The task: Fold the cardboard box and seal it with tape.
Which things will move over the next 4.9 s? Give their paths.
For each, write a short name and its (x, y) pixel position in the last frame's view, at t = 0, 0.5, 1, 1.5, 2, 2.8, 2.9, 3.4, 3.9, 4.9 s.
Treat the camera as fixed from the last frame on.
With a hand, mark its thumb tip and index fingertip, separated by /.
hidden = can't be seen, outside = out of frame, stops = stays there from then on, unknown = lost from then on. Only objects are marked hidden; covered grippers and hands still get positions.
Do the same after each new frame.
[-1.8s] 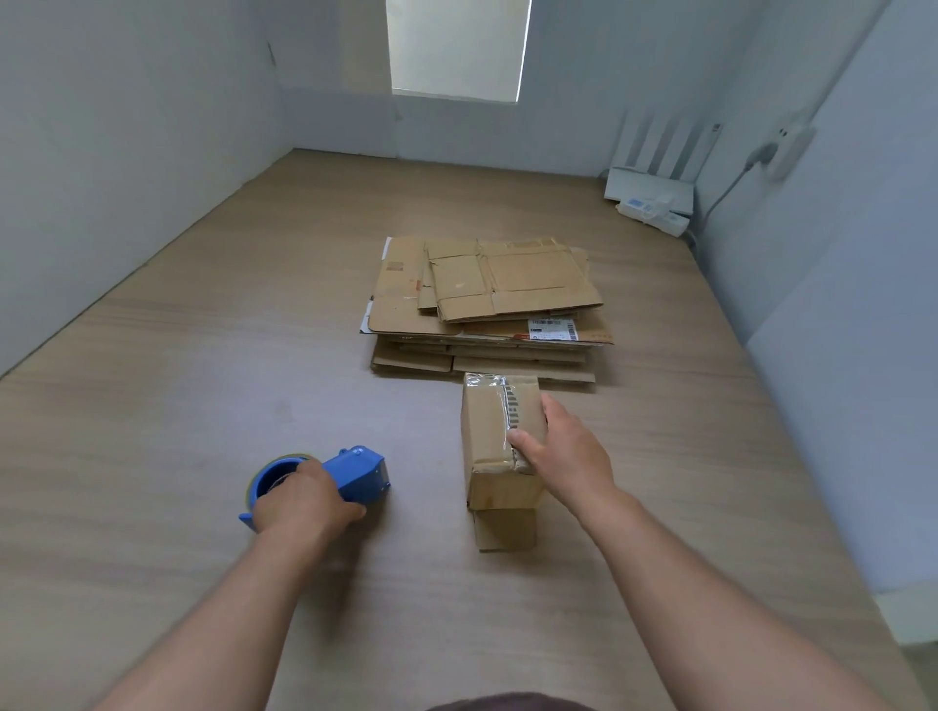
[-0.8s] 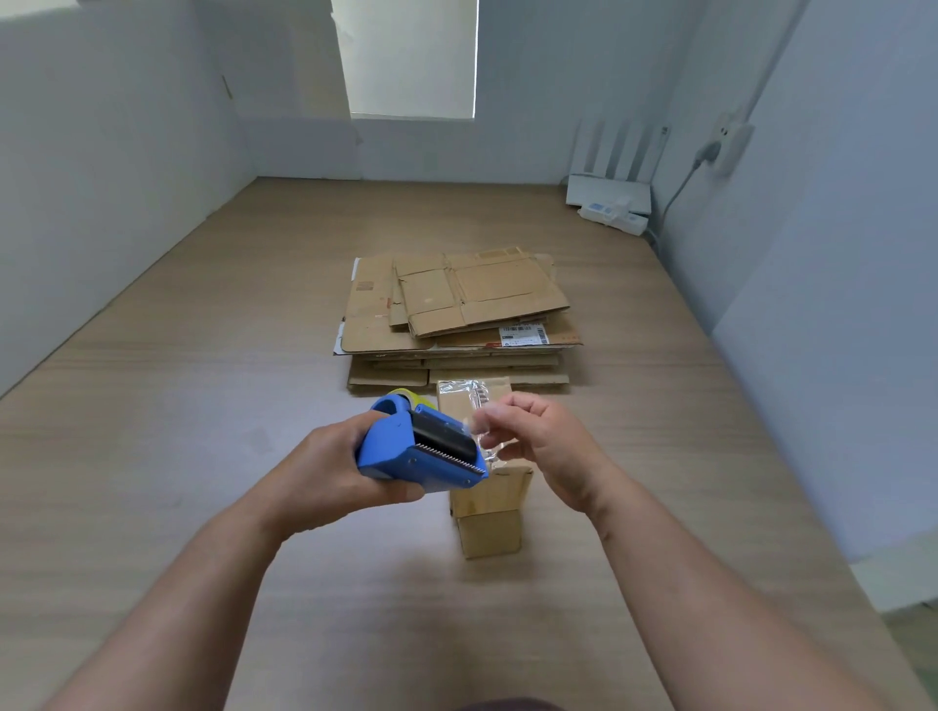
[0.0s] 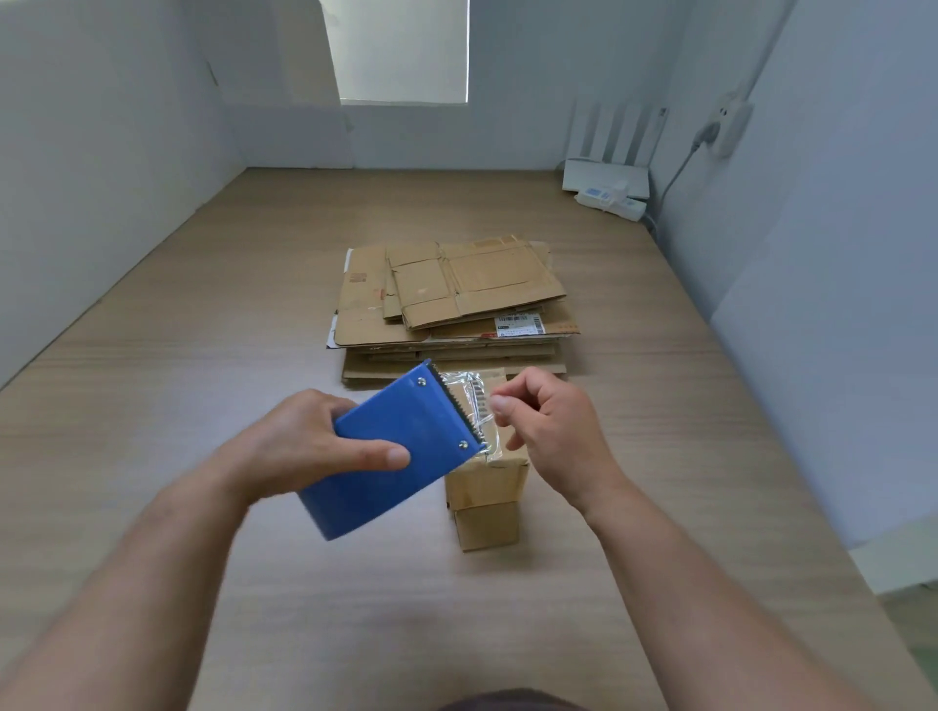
blue tape dispenser: (390, 450) (368, 474) (380, 473) (385, 472) (348, 476) (348, 489) (347, 484) (306, 491) (336, 500) (328, 481)
small narrow cardboard box: (485, 462) (485, 462) (485, 462) (479, 450) (473, 449) (465, 453) (464, 453) (455, 454) stops
left hand: (420, 462)/(380, 453) (414, 467)/(366, 467) (419, 465)/(371, 468) (423, 465)/(375, 467) (385, 470)/(352, 484) (396, 472)/(348, 466) (396, 470)/(347, 463) (346, 482)/(313, 497) (388, 476)/(335, 470) (343, 489)/(307, 447)
right hand: (499, 395)/(496, 402) (539, 447)/(538, 454) (532, 460)/(534, 464) (510, 441)/(520, 465) (510, 445)/(523, 470) (502, 444)/(514, 467) (502, 443)/(513, 467) (495, 441)/(506, 464) (491, 440)/(502, 463) (487, 439)/(499, 461)

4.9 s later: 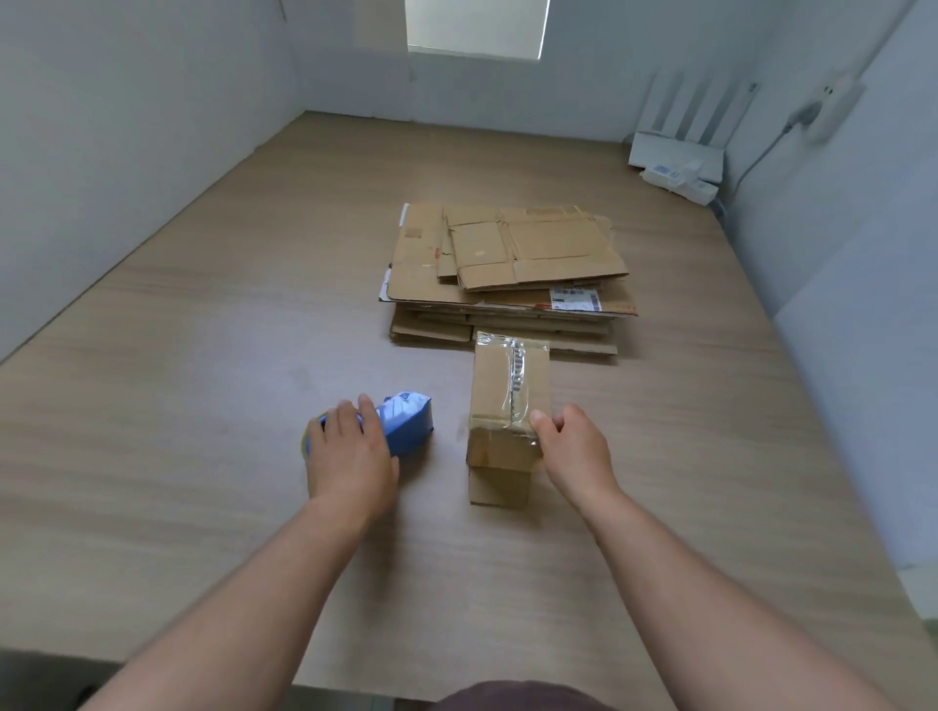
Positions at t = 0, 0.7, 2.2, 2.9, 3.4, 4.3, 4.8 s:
blue tape dispenser: (384, 428) (357, 441) stops
small narrow cardboard box: (507, 415) (507, 411) (511, 419) (517, 411) (574, 310) (561, 359) (160, 427)
left hand: (390, 440)/(358, 394) (478, 395)/(476, 427) (476, 430)/(457, 455) (505, 368)/(482, 359) (526, 237)/(522, 294) (495, 349)/(505, 369) (104, 450)/(146, 467)
right hand: (539, 410)/(549, 433) (533, 405)/(542, 432) (545, 427)/(555, 436) (546, 353)/(528, 385) (606, 319)/(588, 316) (605, 349)/(601, 380) (267, 389)/(279, 431)

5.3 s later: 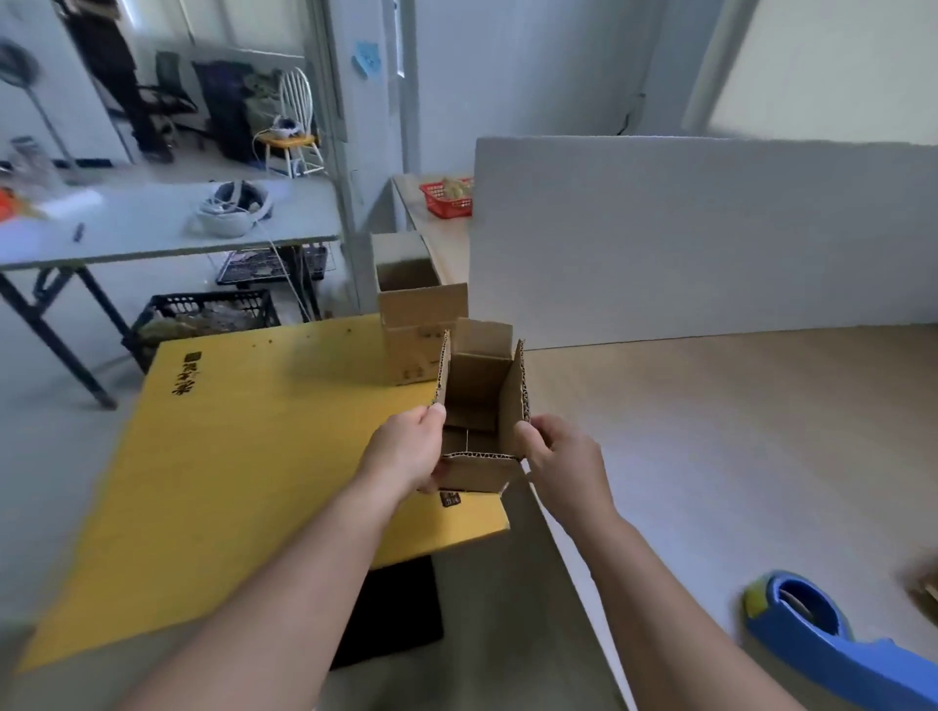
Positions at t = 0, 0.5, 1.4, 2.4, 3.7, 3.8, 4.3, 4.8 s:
small narrow cardboard box: (479, 410) (323, 421) (339, 295) (339, 308) hidden hidden hidden hidden
left hand: (433, 404)/(445, 434) (292, 431)/(301, 436) (323, 303)/(328, 313) (446, 407)/(436, 382) outside outside outside outside
right hand: (525, 426)/(522, 452) (364, 416)/(364, 429) (395, 338)/(394, 350) (519, 423)/(525, 413) outside outside outside unknown

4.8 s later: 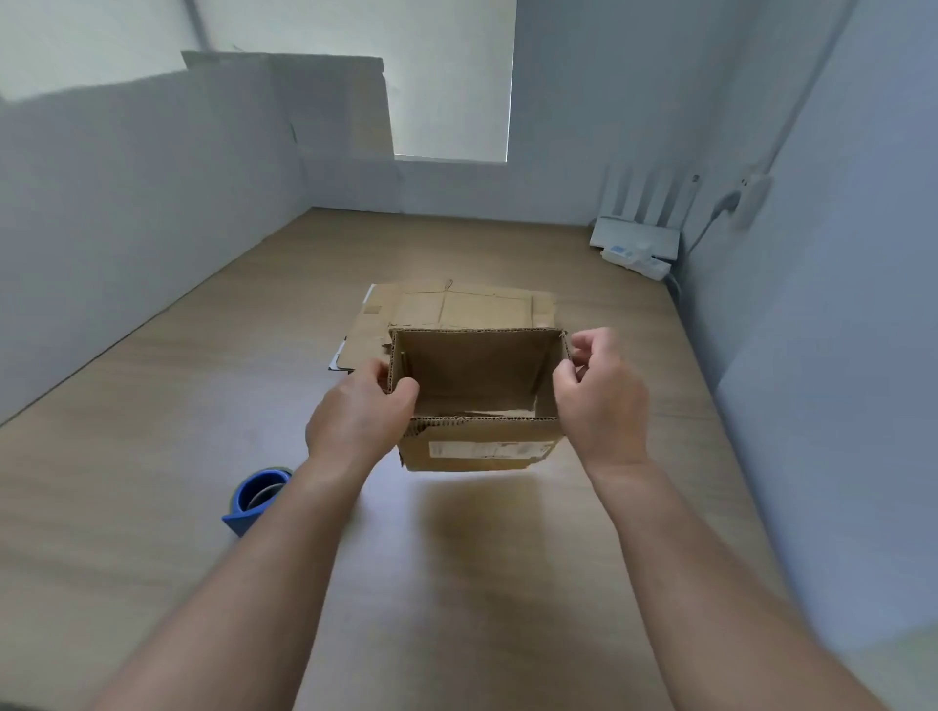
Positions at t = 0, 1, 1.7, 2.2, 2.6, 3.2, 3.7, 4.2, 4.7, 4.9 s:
blue tape dispenser: (261, 498) (261, 498) (261, 498) (261, 498) (280, 490) (309, 457) (411, 468) (417, 471) (402, 450) (397, 450)
cardboard box with white shipping label: (478, 400) (479, 492) (487, 493) (466, 507) (462, 507) (464, 509) (465, 517) stops
left hand: (397, 383)/(396, 382) (429, 466)/(420, 423) (448, 455)/(443, 415) (411, 472)/(413, 437) (350, 461)/(314, 438) (333, 462)/(302, 468) (428, 490)/(427, 454) (426, 498)/(421, 461) (443, 463)/(416, 453) (443, 454)/(406, 448)
right hand: (571, 357)/(576, 338) (526, 463)/(532, 444) (553, 467)/(566, 438) (517, 482)/(530, 450) (516, 486)/(521, 458) (517, 486)/(524, 458) (516, 478)/(528, 449) (492, 465)/(488, 467) (509, 459)/(503, 470) (534, 462)/(523, 472)

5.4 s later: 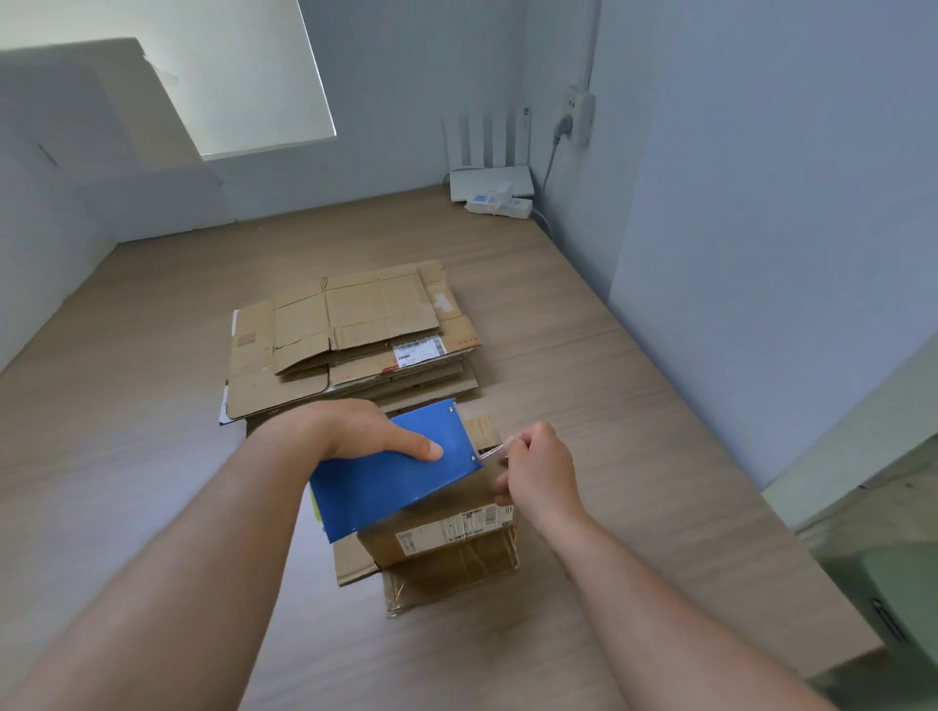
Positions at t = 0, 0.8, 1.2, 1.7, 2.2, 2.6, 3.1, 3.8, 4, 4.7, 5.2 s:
blue tape dispenser: (393, 471) (406, 460) (404, 461) (357, 451) (204, 505) (147, 516) (174, 521) (212, 529) (208, 540) (163, 569) (163, 569)
cardboard box with white shipping label: (443, 523) (443, 523) (442, 522) (433, 519) (418, 510) (405, 511) (403, 507) (405, 510) (403, 510) (396, 502) (370, 530)
left hand: (440, 451)/(390, 455) (449, 446)/(399, 447) (453, 443)/(403, 446) (411, 438)/(364, 452) (246, 494)/(229, 515) (181, 506)/(182, 526) (241, 502)/(193, 516) (221, 539)/(202, 548) (228, 554)/(204, 549) (299, 458)/(301, 478) (251, 476)/(255, 492)
right hand: (517, 435)/(507, 446) (509, 449)/(509, 461) (493, 430)/(497, 455) (493, 432)/(500, 456) (485, 432)/(492, 457) (473, 434)/(480, 460) (472, 434)/(478, 458) (470, 436)/(477, 462) (468, 434)/(476, 459) (476, 435)/(483, 459) (436, 448)/(443, 466)

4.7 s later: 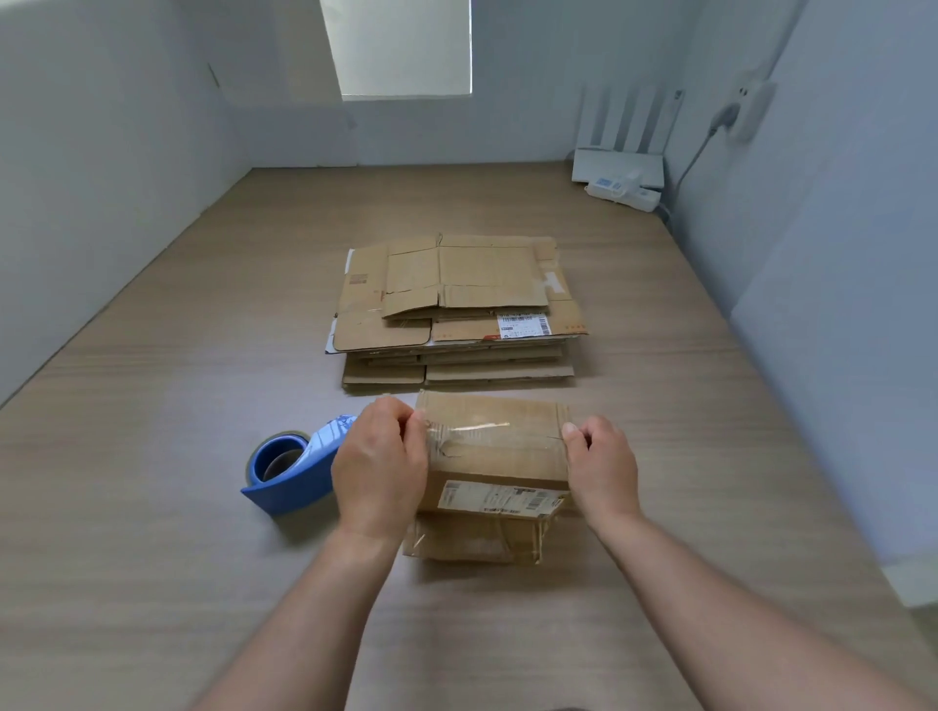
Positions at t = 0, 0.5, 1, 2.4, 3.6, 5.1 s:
blue tape dispenser: (300, 468) (300, 468) (300, 468) (300, 468) (300, 468) (443, 515)
cardboard box with white shipping label: (490, 469) (456, 489) (457, 487) (461, 485) (521, 476) (524, 487)
left hand: (414, 403)/(413, 422) (363, 408)/(364, 424) (366, 447)/(371, 462) (377, 454)/(408, 465) (482, 477)/(432, 421) (442, 532)/(441, 502)
right hand: (576, 424)/(581, 450) (534, 427)/(537, 446) (536, 428)/(542, 454) (533, 421)/(537, 450) (518, 474)/(532, 446) (540, 441)/(526, 416)

